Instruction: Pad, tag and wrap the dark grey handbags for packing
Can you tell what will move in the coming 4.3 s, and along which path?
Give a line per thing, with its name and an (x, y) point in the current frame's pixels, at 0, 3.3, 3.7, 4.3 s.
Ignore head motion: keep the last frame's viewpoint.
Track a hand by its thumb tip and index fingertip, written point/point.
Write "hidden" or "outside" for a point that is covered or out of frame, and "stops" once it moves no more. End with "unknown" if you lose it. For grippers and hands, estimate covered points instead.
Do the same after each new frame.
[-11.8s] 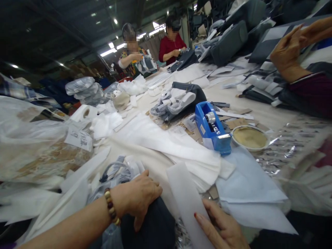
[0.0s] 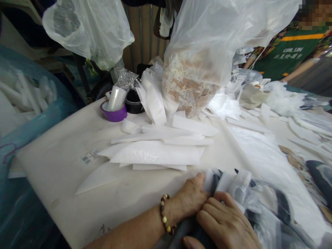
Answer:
dark grey handbag with wrapped straps: (241, 216) outside (289, 229) (301, 236)
left hand: (212, 193)/(209, 189) outside/(325, 192) (311, 192)/(292, 187) (309, 192)/(291, 185)

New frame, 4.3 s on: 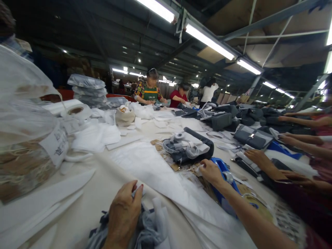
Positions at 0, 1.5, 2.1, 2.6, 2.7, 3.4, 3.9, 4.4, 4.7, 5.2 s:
dark grey handbag with wrapped straps: (141, 230) (128, 243) outside stops
brown hang tag with white string: hidden (217, 156) (165, 189) (157, 211) (158, 216) (148, 231) (139, 225) (140, 219) (136, 212) (163, 214)
left hand: (139, 186)/(139, 184) (143, 185)/(144, 182) (164, 203)/(162, 187) (155, 202)/(161, 192) (156, 205)/(160, 191) (156, 212)/(157, 214) (140, 204)/(138, 207) (142, 197)/(142, 200) (134, 188)/(133, 192) (137, 185)/(138, 190)
right hand: (200, 167)/(200, 165) (215, 154)/(212, 149) (171, 175)/(164, 172) (173, 175)/(169, 171) (175, 173)/(173, 168) (179, 175)/(178, 170) (188, 180)/(180, 168) (165, 218)/(153, 195) (168, 234)/(150, 201) (173, 225)/(174, 213)

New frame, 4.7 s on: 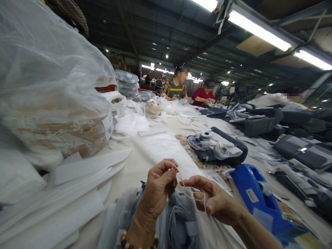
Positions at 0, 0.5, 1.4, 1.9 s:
brown hang tag with white string: (179, 188) (202, 198) (174, 198) (213, 208)
left hand: (179, 169)/(175, 172) (177, 167)/(177, 172) (166, 161)/(164, 163) (176, 168)/(174, 170)
right hand: (211, 214)/(189, 184) (213, 210)/(211, 201) (190, 216)/(190, 207) (212, 212)/(217, 204)

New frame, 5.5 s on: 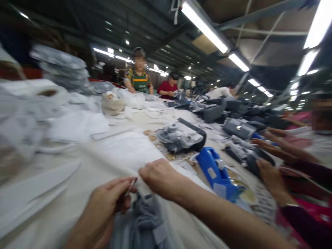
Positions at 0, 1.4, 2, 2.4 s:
dark grey handbag with wrapped straps: (140, 225) (116, 234) (116, 234) (125, 211)
brown hang tag with white string: (132, 185) (137, 180) (131, 180) (152, 158)
left hand: (132, 183)/(135, 183) (137, 180)/(137, 189) (131, 180)/(128, 184) (129, 191)/(139, 192)
right hand: (142, 177)/(142, 180) (143, 168)/(139, 169) (131, 193)/(131, 194) (143, 167)/(144, 180)

